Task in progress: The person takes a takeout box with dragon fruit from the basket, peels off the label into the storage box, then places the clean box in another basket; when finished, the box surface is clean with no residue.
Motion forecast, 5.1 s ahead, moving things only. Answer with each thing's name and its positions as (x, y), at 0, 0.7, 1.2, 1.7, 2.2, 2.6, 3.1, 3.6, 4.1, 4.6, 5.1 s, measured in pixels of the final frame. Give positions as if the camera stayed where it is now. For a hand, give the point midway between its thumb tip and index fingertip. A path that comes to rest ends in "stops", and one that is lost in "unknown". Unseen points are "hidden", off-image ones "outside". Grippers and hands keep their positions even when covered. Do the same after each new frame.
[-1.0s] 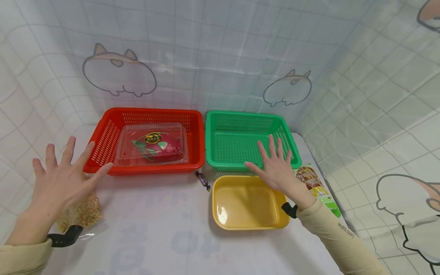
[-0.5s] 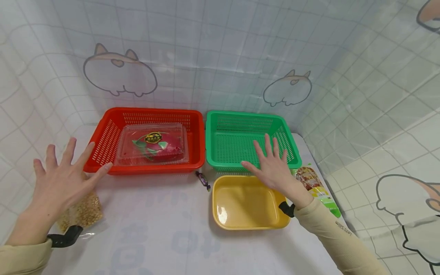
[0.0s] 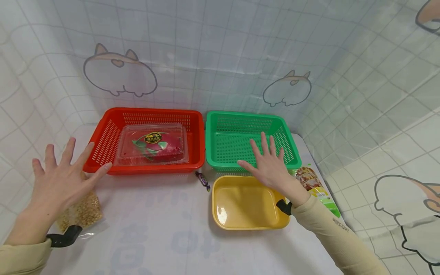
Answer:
left hand: (91, 155) (96, 153) (101, 150) (108, 141) (112, 132) (118, 132) (119, 134) (120, 137) stops
right hand: (240, 151) (224, 147) (202, 142) (182, 136) (172, 128) (171, 125) (167, 132) (169, 137) stops

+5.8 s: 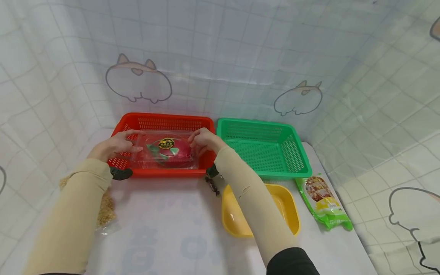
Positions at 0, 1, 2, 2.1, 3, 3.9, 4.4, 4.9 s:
clear plastic takeout box with dragon fruit: (165, 149) (163, 148) (165, 143) (165, 142) (170, 145) (170, 159) (172, 169) (170, 180)
black and gold oval sticker label: (166, 144) (165, 141) (167, 136) (167, 135) (171, 138) (172, 153) (173, 164) (173, 174)
left hand: (136, 141) (132, 136) (131, 128) (132, 127) (133, 129) (128, 144) (127, 157) (125, 164)
right hand: (182, 144) (183, 140) (185, 135) (186, 134) (194, 136) (197, 151) (203, 149) (205, 163)

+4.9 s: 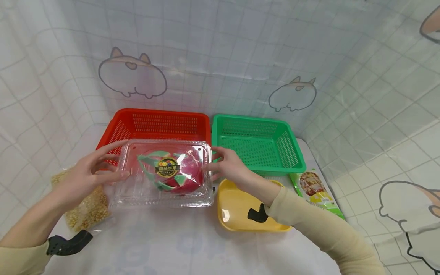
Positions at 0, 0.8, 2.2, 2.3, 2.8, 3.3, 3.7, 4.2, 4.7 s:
clear plastic takeout box with dragon fruit: (164, 173) (160, 194) (164, 208) stops
black and gold oval sticker label: (167, 167) (163, 188) (166, 202) stops
left hand: (118, 157) (108, 179) (133, 192) stops
right hand: (200, 157) (194, 177) (186, 191) (186, 191) (187, 187) (171, 189) (159, 196) stops

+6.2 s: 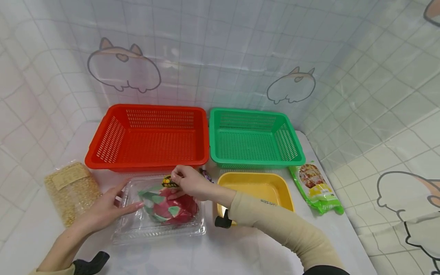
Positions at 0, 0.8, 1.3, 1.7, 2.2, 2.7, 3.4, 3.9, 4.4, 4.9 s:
black and gold oval sticker label: (170, 182) (172, 190) (202, 182) (219, 182) (227, 187) (227, 191) (227, 194) stops
right hand: (162, 184) (170, 189) (199, 180) (220, 181) (223, 190) (221, 194) (222, 196) (219, 195) (225, 195) (229, 196)

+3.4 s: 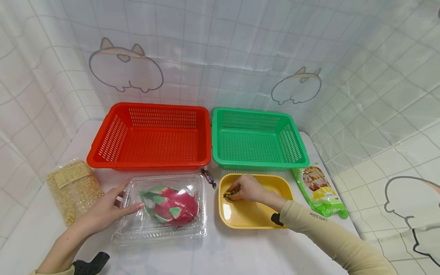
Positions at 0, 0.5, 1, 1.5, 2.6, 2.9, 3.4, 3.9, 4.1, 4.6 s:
left hand: (131, 193) (130, 193) (130, 193) (130, 193) (131, 193) (130, 194) (128, 192) (123, 197) (124, 200) (125, 204)
right hand: (223, 197) (221, 196) (227, 197) (230, 198) (234, 191) (227, 191) (210, 193) (194, 194) (190, 195) (184, 197)

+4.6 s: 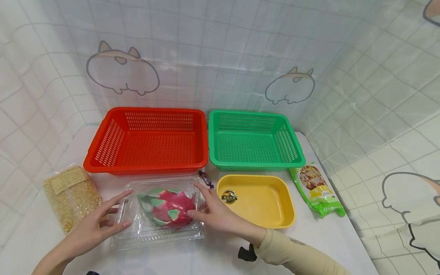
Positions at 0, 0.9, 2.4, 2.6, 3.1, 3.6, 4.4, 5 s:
clear plastic takeout box with dragon fruit: (161, 210) (161, 210) (164, 204) (168, 202) (181, 201) (196, 202) (220, 194) (232, 175)
left hand: (123, 208) (123, 207) (121, 199) (125, 197) (139, 196) (156, 194) (182, 184) (196, 165)
right hand: (183, 199) (179, 200) (189, 190) (193, 189) (208, 187) (224, 187) (248, 183) (258, 166)

